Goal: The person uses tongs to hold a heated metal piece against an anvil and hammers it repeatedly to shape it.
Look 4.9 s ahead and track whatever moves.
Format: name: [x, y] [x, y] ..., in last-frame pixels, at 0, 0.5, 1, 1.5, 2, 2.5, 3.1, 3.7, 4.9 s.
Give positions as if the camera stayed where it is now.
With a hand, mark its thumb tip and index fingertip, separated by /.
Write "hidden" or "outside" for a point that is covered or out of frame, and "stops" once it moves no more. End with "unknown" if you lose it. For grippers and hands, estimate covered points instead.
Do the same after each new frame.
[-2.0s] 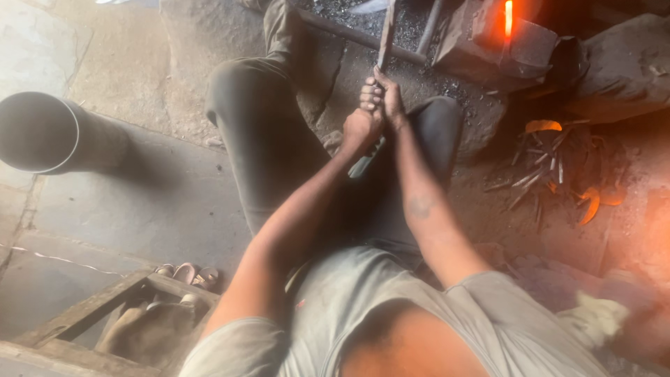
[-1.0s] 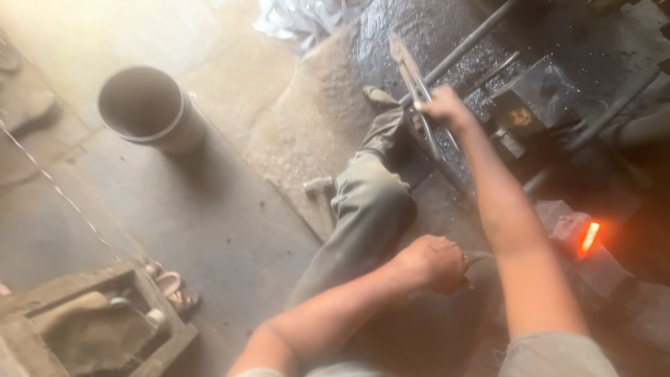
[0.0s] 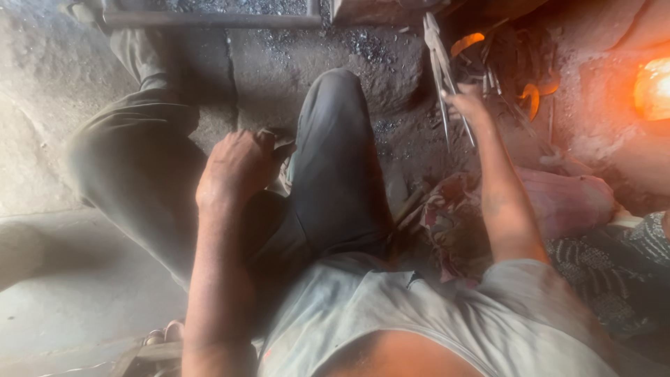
long metal tongs: [442, 71] [418, 76] [404, 59] outside outside outside outside outside outside
left hand: [292, 145]/[278, 147] [302, 150]/[279, 153] [330, 152]/[306, 153] [289, 31]/[320, 54] [298, 9]/[306, 34] outside/[306, 22] [292, 10]/[322, 29] [279, 2]/[307, 32] [269, 2]/[294, 30]
right hand: [444, 95]/[444, 88] [413, 106]/[415, 103] [390, 76]/[397, 90] [288, 10]/[307, 20] outside outside outside outside outside

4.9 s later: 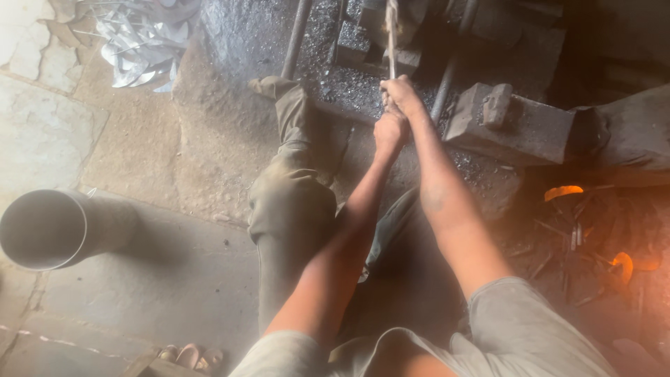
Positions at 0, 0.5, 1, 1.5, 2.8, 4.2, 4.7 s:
long metal tongs: [392, 54] [391, 55] [387, 79] [385, 89] [384, 96] [386, 89] [383, 90]
curved sickle blade with glowing tang: hidden outside [397, 11] [400, 17] [400, 32] [404, 22] [404, 31]
left hand: [392, 100]/[400, 123] [393, 110]/[392, 129] [395, 131]/[398, 156] [388, 145]/[383, 156] [382, 153]/[385, 165] [381, 143]/[379, 152] [374, 149]/[372, 154]
right hand: [382, 82]/[382, 90] [387, 73]/[385, 89] [381, 98]/[386, 114] [390, 103]/[383, 121] [382, 114]/[378, 132] [389, 101]/[380, 118] [383, 110]/[378, 124]

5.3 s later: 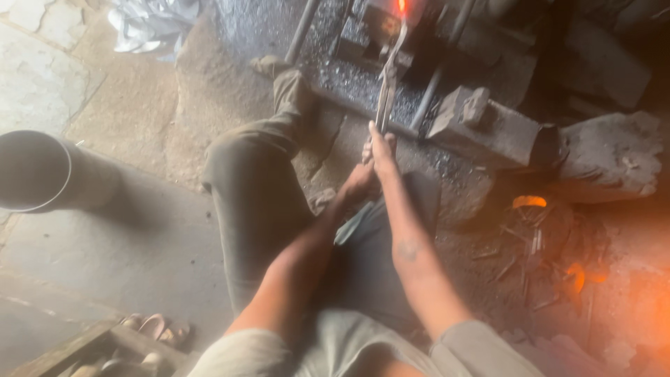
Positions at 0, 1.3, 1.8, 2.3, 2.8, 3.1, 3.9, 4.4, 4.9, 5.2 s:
long metal tongs: [385, 105] [380, 99] [375, 90] [383, 98] [371, 95] [368, 83] [382, 101] [382, 91] [381, 95] [380, 99]
curved sickle blade with glowing tang: [402, 34] [403, 40] [403, 34] [402, 25] [397, 43] [384, 35] [395, 33] [404, 44] [396, 26] [407, 49]
left hand: [378, 159]/[378, 174] [367, 155]/[365, 165] [357, 141]/[356, 146] [373, 151]/[377, 170] [358, 147]/[358, 155] [366, 150]/[363, 152] [377, 149]/[381, 165] [369, 142]/[365, 149] [374, 148]/[377, 165] [364, 150]/[360, 157]
right hand: [370, 122]/[373, 139] [368, 117]/[364, 132] [371, 103]/[363, 116] [366, 116]/[370, 131] [370, 108]/[365, 122] [375, 103]/[365, 115] [369, 118]/[373, 132] [377, 106]/[367, 113] [367, 117]/[372, 128] [377, 111]/[362, 118]

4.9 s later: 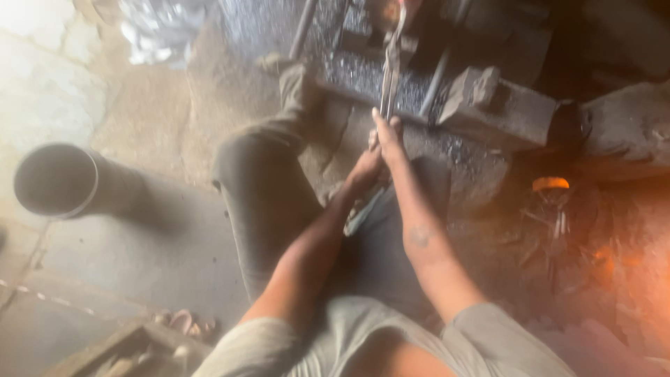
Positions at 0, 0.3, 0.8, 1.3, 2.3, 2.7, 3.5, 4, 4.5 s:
curved sickle blade with glowing tang: [401, 19] [413, 41] [402, 19] [414, 38] [402, 23] [408, 32] [412, 43] [410, 15] [400, 43]
left hand: [383, 142]/[387, 159] [373, 144]/[370, 152] [381, 155]/[380, 165] [374, 145]/[371, 152] [377, 137]/[377, 151] [372, 136]/[370, 142] [378, 139]/[375, 147] [384, 143]/[389, 157] [384, 134]/[382, 150]
right hand: [375, 111]/[381, 122] [385, 105]/[370, 113] [372, 119]/[372, 133] [378, 106]/[379, 121] [371, 108]/[373, 120] [382, 99]/[378, 114] [382, 104]/[380, 119] [376, 111]/[379, 125] [383, 101]/[378, 114]

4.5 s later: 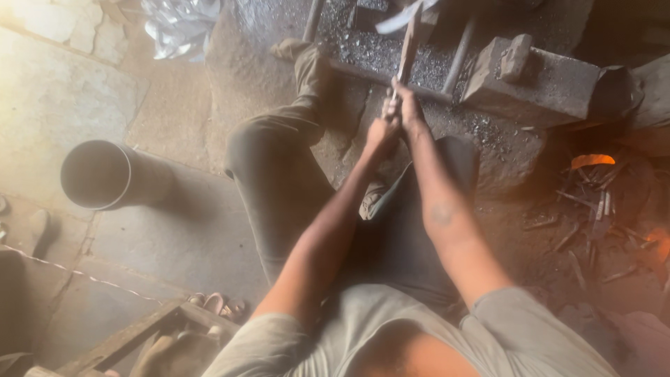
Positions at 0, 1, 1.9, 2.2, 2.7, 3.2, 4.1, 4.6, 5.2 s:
long metal tongs: [405, 61] [405, 71] [404, 71] [407, 70] [406, 64] [405, 71] [407, 79] [406, 79] [419, 73]
curved sickle blade with glowing tang: [408, 14] [418, 1] [400, 26] [395, 34] [419, 10] outside [418, 4] [420, 29] outside
left hand: [397, 114]/[397, 131] [400, 121]/[400, 138] [399, 119]/[400, 137] [402, 115]/[400, 127] [400, 125]/[401, 138] [397, 120]/[404, 137] [402, 128]/[406, 145] [401, 131]/[399, 141] [418, 130]/[418, 130]
right hand: [394, 79]/[390, 93] [389, 94]/[394, 102] [388, 91]/[394, 101] [396, 84]/[394, 97] [398, 83]/[392, 96] [388, 90]/[393, 101] [393, 99]/[398, 109] [402, 94]/[396, 104] [401, 96]/[407, 105]

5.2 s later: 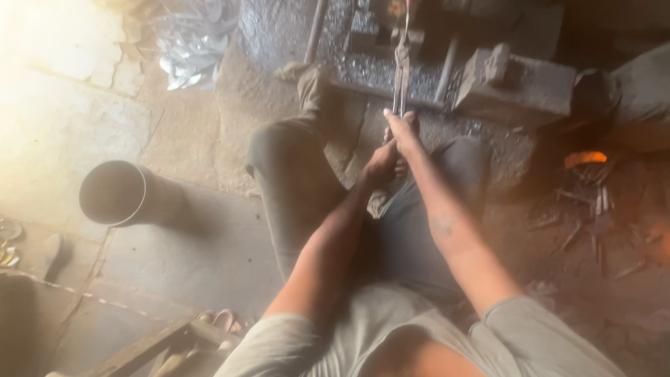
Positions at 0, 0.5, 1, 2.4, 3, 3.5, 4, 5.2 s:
long metal tongs: [401, 89] [399, 88] [403, 87] [401, 90] [398, 68] [398, 46] [394, 56] [382, 107]
curved sickle blade with glowing tang: [406, 21] [412, 46] [409, 21] [405, 39] [402, 21] outside [378, 0] [365, 45]
left hand: [403, 141]/[404, 142] [396, 134]/[387, 148] [402, 134]/[405, 152] [409, 138]/[401, 159] [419, 133]/[416, 146] [414, 108]/[412, 117] [412, 112]/[411, 123] [411, 160]/[415, 164]
right hand: [386, 111]/[393, 120] [396, 102]/[388, 115] [389, 110]/[392, 118] [392, 108]/[396, 122] [392, 95]/[394, 104] [396, 75]/[399, 87] [393, 83]/[396, 95] [382, 132]/[384, 143]

